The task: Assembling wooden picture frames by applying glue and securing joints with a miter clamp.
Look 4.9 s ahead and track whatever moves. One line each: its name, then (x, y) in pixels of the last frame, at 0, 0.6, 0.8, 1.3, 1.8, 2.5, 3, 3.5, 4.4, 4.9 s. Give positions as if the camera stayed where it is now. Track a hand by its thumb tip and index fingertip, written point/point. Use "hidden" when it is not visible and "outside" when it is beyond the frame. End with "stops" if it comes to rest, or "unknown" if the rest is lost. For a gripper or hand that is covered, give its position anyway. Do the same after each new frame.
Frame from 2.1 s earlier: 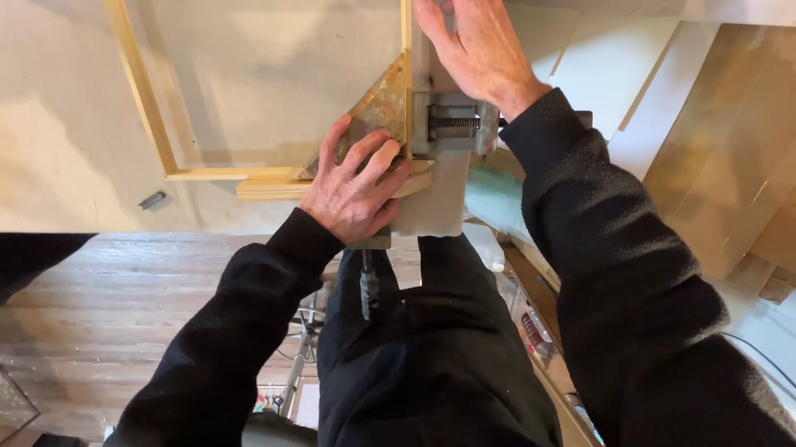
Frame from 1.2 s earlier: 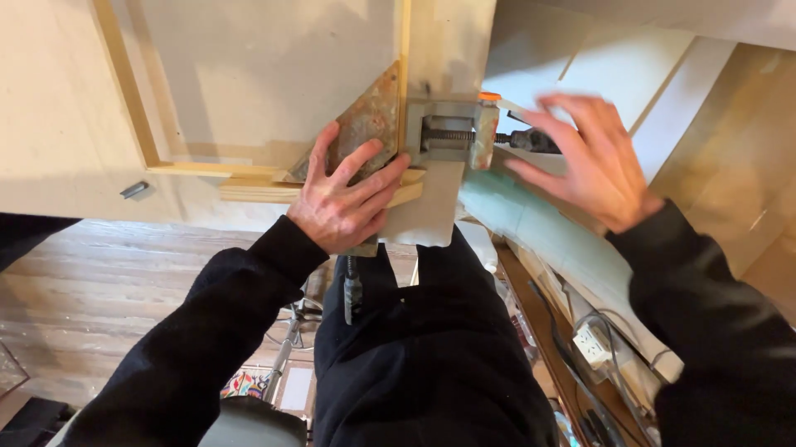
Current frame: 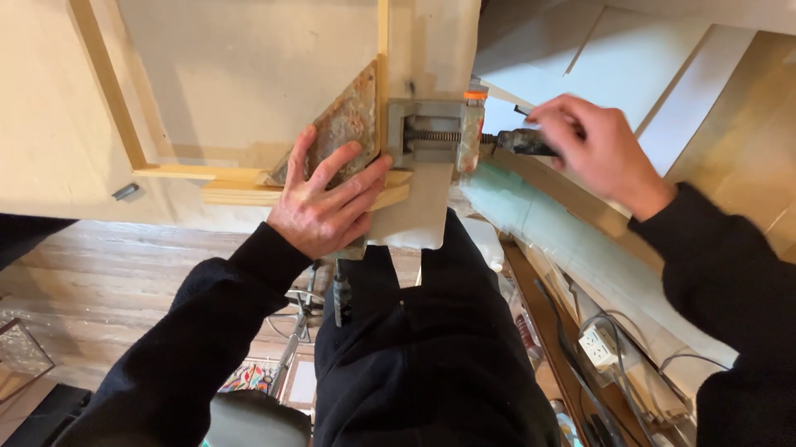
black clamp screw handle: (529, 142) (528, 140) (527, 138) (522, 136) (528, 152) (512, 130) hidden hidden hidden hidden
black clamp screw handle: (342, 300) (342, 300) (342, 300) (342, 300) (342, 300) (359, 291) hidden hidden hidden hidden
light wooden picture frame: (243, 68) (243, 68) (243, 68) (243, 68) (243, 68) (243, 68) (243, 68) (232, 58) (237, 60) (234, 49)
short mitered wood strip: (284, 194) (284, 194) (284, 194) (284, 194) (284, 194) (284, 194) (387, 180) (300, 193) (281, 199) (284, 204)
left hand: (364, 209)/(376, 180) (367, 206)/(376, 179) (363, 207)/(374, 180) (362, 206)/(371, 182) (364, 206)/(372, 177) (367, 199)/(375, 167) (331, 193)/(356, 164) (226, 173)/(251, 158) (221, 174)/(247, 160) (220, 171)/(244, 160)
right hand: (540, 128)/(533, 131) (539, 162)/(533, 121) (535, 163)/(530, 121) (516, 137)/(528, 138) (496, 165)/(522, 154) (351, 273)/(368, 273) (301, 223)/(373, 200) (308, 223)/(371, 202) (302, 226)/(343, 198) (320, 218)/(360, 197)

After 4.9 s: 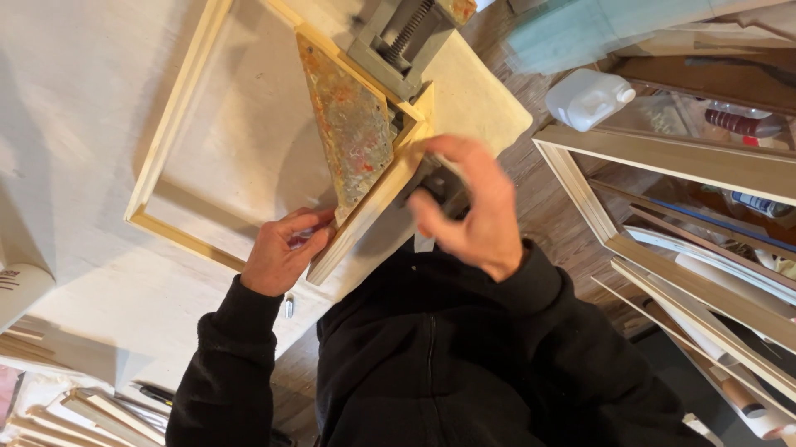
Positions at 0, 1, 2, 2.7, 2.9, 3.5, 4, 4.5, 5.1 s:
light wooden picture frame: (267, 145) (283, 125) (269, 126) (279, 120) (280, 123) (283, 124) (273, 126) (273, 132) (269, 124)
short mitered wood strip: (371, 205) (369, 203) (358, 193) (358, 201) (362, 198) (367, 198) (381, 203) stops
right hand: (409, 193)/(418, 144) (420, 126)/(435, 117) (446, 132)/(475, 134) (426, 180)/(401, 159) (426, 175)/(398, 157) (437, 182)/(401, 161) (494, 257)/(512, 231) (512, 233)/(492, 245) (511, 235)/(497, 226)

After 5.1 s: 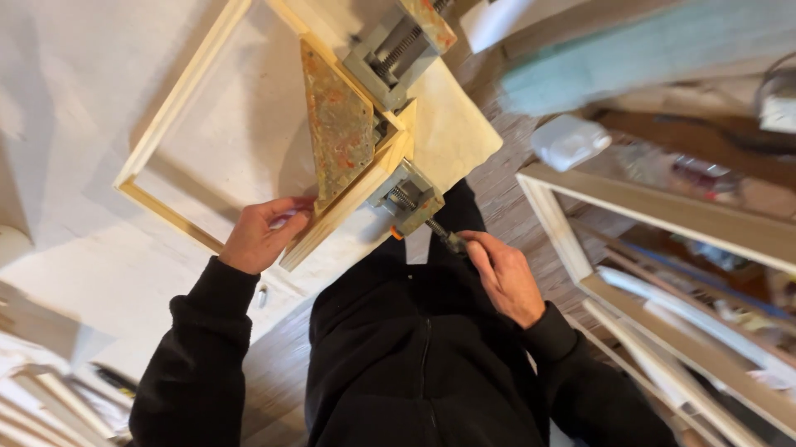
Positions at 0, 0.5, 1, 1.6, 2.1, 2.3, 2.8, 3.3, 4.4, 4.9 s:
black clamp screw handle: (465, 248) (497, 258) (488, 250) (487, 237) (476, 227) stops
light wooden picture frame: (261, 118) (291, 158) stops
small gray strip of nails: (262, 296) (262, 296) (262, 296) (262, 296) (262, 296) (268, 305) (310, 443) outside (317, 399) (244, 320)
single small nail: hidden hidden hidden hidden hidden hidden hidden hidden (338, 373) (375, 307)
left hand: (305, 220)/(308, 200) (484, 264)/(480, 244) (500, 231)/(505, 253) (490, 221)/(491, 230) (333, 291)/(311, 299) (287, 286)/(273, 287) (349, 395)/(341, 375) (351, 423)/(351, 402) (325, 369)/(322, 354) (266, 299)/(254, 298)
right hand: (474, 243)/(463, 236) (548, 29)/outside (534, 19)/outside outside (506, 14)/outside (466, 74)/(457, 41) (338, 415)/(304, 417) (347, 426)/(320, 436) (349, 383)/(342, 372) (382, 308)/(372, 298)

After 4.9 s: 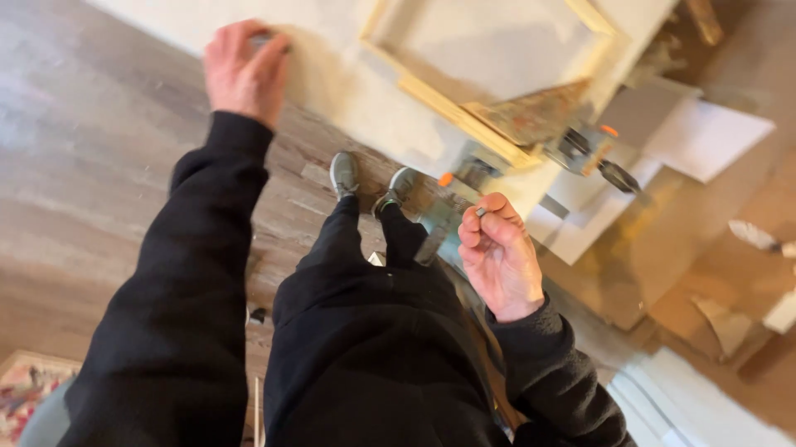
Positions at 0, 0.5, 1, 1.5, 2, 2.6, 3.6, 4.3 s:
small gray strip of nails: (265, 41) (387, 95) hidden hidden hidden hidden hidden hidden
single small nail: (480, 212) (582, 183) (563, 175) hidden hidden hidden hidden hidden
wooden-handled hammer: (704, 17) hidden hidden hidden hidden (621, 240) (596, 231) (589, 229)
left hand: (276, 60)/(279, 44) (543, 192)/(554, 186) (556, 186)/(560, 175) (554, 187)/(558, 177) (557, 180)/(560, 175) (550, 180)/(555, 179) (545, 181)/(546, 176) (545, 182)/(549, 176)
right hand: (494, 219)/(489, 206) (587, 188)/(590, 181) (570, 179)/(571, 172) (640, 137)/(637, 134) (761, 94)/(753, 83) (609, 286)/(602, 270) (594, 283)/(598, 261) (590, 280)/(596, 257)

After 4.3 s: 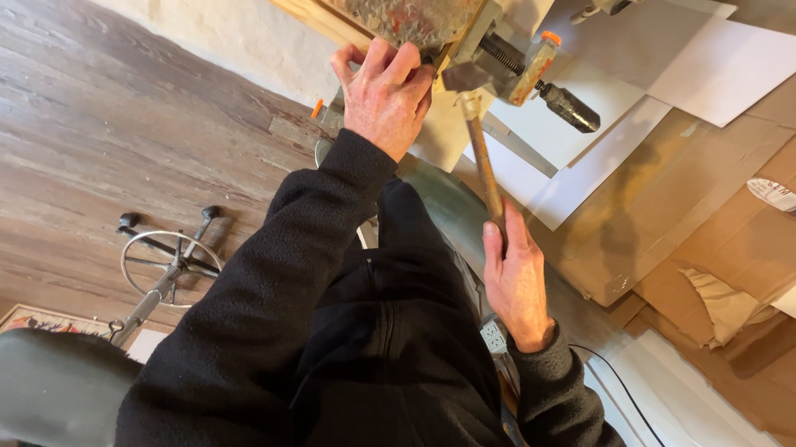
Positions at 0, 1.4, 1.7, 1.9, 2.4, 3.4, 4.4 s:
wooden-handled hammer: (480, 149) (537, 148) (528, 163) (511, 155) (508, 127) (533, 131) (540, 124)
left hand: (429, 87)/(426, 74) (415, 76)/(429, 3) (438, 66)/outside (428, 70)/outside (425, 73)/outside (423, 71)/outside (416, 70)/outside
right hand: (490, 224)/(502, 193) (519, 247)/(529, 223) (514, 246)/(513, 231) (508, 242)/(507, 223) (494, 208)/(499, 193) (498, 216)/(501, 195) (507, 208)/(511, 197)

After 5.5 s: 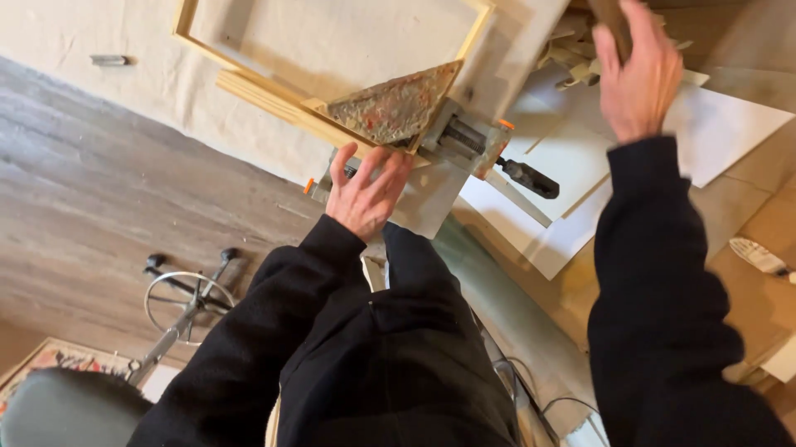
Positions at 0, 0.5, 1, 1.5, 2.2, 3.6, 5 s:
triangular paint-stained plate: (396, 106) (396, 106) (396, 106) (396, 106) (396, 106) (396, 106) (343, 70)
black clamp screw handle: (531, 179) (531, 179) (525, 192) (525, 189) (538, 192) (532, 191) (514, 202)
black clamp screw handle: hidden (326, 253) (315, 260) (312, 251) (316, 267) (313, 275) (293, 282)
left hand: (393, 187)/(407, 155) (357, 238)/(320, 220) (336, 245)/(322, 262) (332, 249)/(321, 258) (335, 264)/(315, 256) (301, 262)/(330, 267) (332, 119)/(310, 42)
right hand: (608, 33)/(627, 9) (558, 130)/(541, 140) (509, 172)/(514, 209) (512, 177)/(519, 198) (548, 175)/(541, 210) (525, 202)/(545, 189) (529, 166)/(550, 143)

